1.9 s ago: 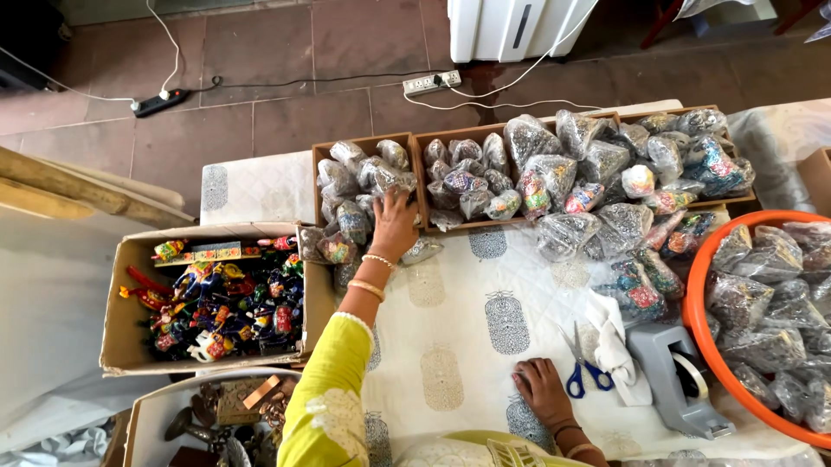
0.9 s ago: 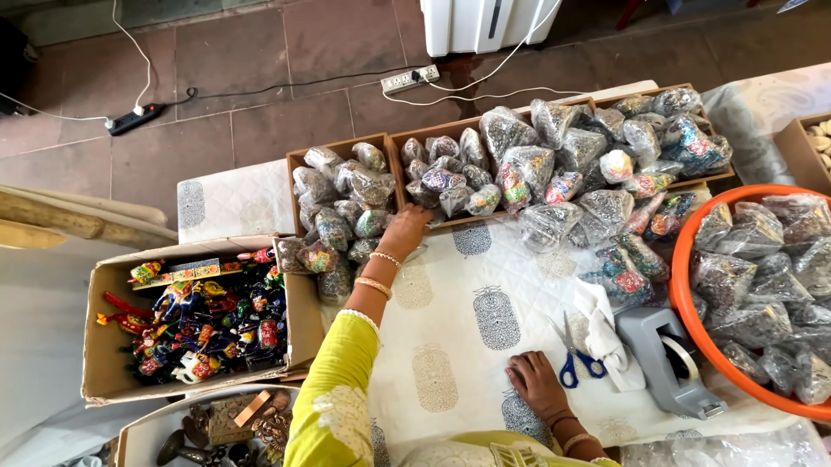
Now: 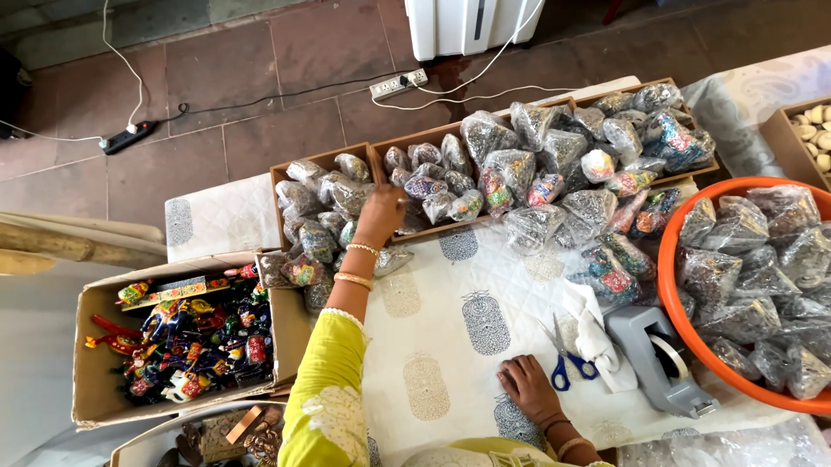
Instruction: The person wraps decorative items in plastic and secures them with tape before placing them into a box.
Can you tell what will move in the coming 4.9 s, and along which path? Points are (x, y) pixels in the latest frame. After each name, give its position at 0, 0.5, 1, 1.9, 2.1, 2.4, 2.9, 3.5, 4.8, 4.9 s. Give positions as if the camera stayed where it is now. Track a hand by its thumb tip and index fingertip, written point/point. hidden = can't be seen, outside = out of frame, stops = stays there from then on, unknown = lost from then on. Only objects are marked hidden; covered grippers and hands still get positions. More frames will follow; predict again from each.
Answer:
left hand: (402, 209)/(406, 203) (421, 194)/(448, 176) (423, 191)/(443, 178) (429, 213)/(439, 196) (430, 211)/(440, 191) (433, 214)/(438, 194) (452, 281)/(457, 268) (437, 410)/(434, 382) (324, 281)/(309, 258) (314, 267)/(301, 247)

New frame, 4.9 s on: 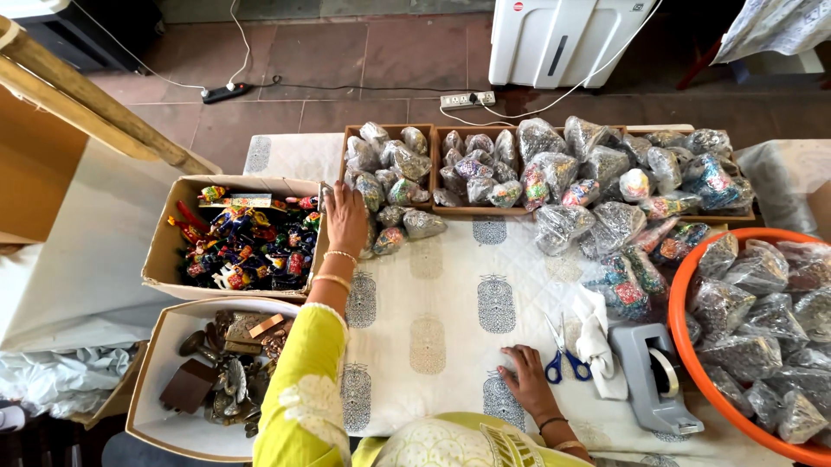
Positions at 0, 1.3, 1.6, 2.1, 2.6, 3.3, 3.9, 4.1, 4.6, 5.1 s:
green bubble-wrapped figurine: (403, 192) (408, 163) (454, 193) (457, 195) (458, 196) (470, 196) (475, 204) (477, 205) (483, 205) (484, 203)
left hand: (359, 211)/(353, 190) (418, 170)/(406, 165) (453, 179)/(449, 168) (451, 190)/(449, 178) (454, 202)/(455, 184) (477, 197)/(466, 190) (481, 205)/(465, 199) (480, 213)/(464, 201) (484, 216)/(478, 204) (488, 217)/(479, 194)

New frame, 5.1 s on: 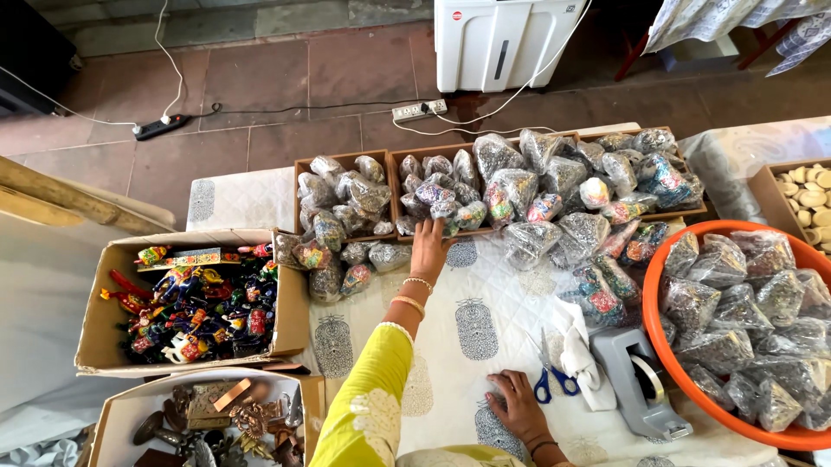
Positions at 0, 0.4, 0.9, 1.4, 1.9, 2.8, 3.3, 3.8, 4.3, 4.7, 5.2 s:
red and yellow bubble-wrapped figurine: (312, 254) (312, 254) (312, 254) (313, 256) (312, 256) (420, 220) stops
left hand: (454, 241)/(441, 219) (443, 232)/(443, 217) (363, 252)/(358, 237) (318, 269)/(304, 242) (319, 264)/(292, 240) (424, 235)/(418, 202) (422, 231)/(415, 195) (403, 299)/(407, 295) (325, 257)/(323, 246) (345, 235)/(322, 213) (340, 242)/(322, 217)

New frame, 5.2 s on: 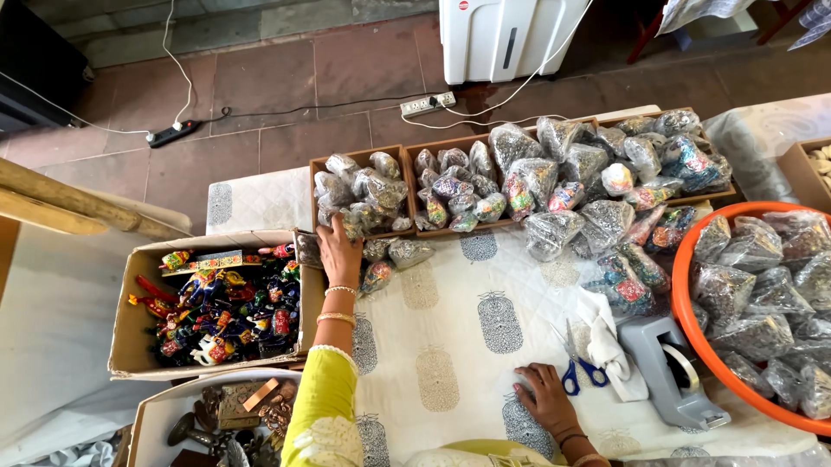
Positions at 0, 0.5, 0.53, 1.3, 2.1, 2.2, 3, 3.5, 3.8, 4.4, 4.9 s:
teal and orange bubble-wrapped figurine: (377, 276) (377, 276) (377, 276) (377, 276) (377, 276) (377, 276) (380, 270) (367, 274) (348, 247) (372, 219) (376, 220)
left hand: (359, 240)/(340, 216) (357, 234)/(337, 207) (357, 234)/(338, 207) (401, 264)/(394, 238) (395, 296)/(382, 277) (414, 322)/(404, 304) (393, 284)/(373, 265) (375, 283)/(356, 270) (354, 253)/(334, 239) (378, 230)/(371, 208) (374, 231)/(358, 204)
right hand: (517, 388)/(518, 370) (517, 387)/(519, 369) (517, 387)/(519, 369) (516, 388)/(519, 370) (521, 389)/(524, 372) (522, 387)/(524, 370) (551, 400)/(551, 385) (543, 404)/(542, 394) stops

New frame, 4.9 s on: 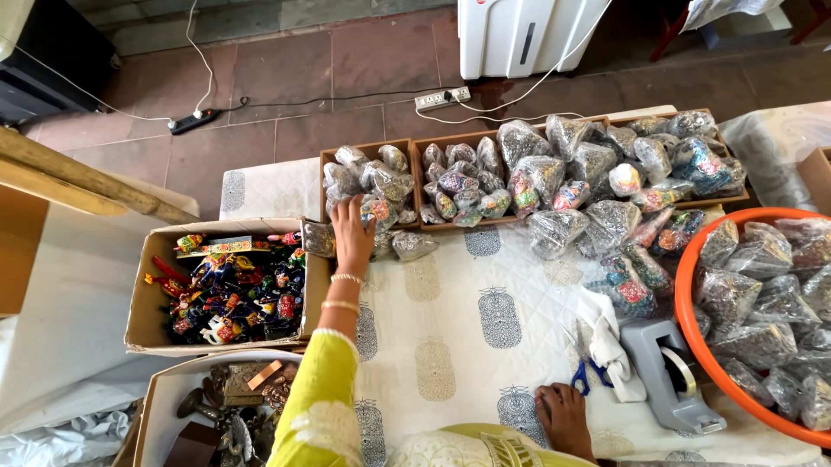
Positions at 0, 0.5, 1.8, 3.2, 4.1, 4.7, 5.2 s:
clear bubble wrap sheet: hidden hidden outside outside outside (681, 462) (622, 430)
left hand: (377, 222)/(363, 195) (456, 401)/(453, 370) (419, 415)/(420, 388) (419, 408)/(423, 385) (568, 419)/(572, 413) (651, 440)/(661, 420) (576, 386)/(589, 383)
right hand: (537, 403)/(539, 393) (543, 391)/(553, 365) (672, 465)/(675, 457) outside outside outside (651, 458)/(653, 449)

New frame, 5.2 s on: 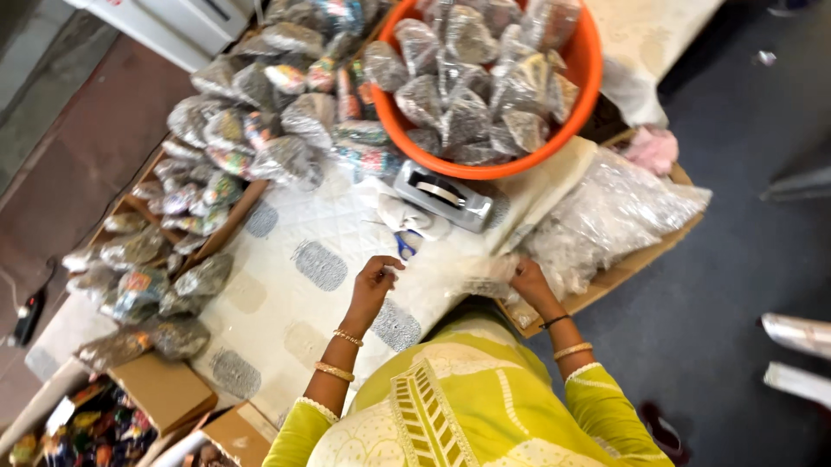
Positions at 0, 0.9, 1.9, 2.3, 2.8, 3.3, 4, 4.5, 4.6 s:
clear bubble wrap sheet: (457, 274) (352, 282) (323, 276) (348, 285) (352, 283) (350, 284) (325, 296) (325, 283) (324, 287)
left hand: (395, 277)/(399, 267) (318, 347)/(313, 319) (299, 312)/(271, 304) (326, 308)/(321, 305) (335, 312)/(308, 305) (337, 316)/(308, 312) (338, 318)/(311, 310) (341, 335)/(294, 308) (340, 335)/(293, 309)
right hand: (498, 270)/(497, 262) (365, 244)/(359, 236) (365, 273)/(361, 242) (394, 261)/(390, 249) (392, 248)/(391, 246) (382, 238)/(385, 242) (353, 296)/(325, 273) (333, 216)/(330, 202) (316, 219)/(321, 214)

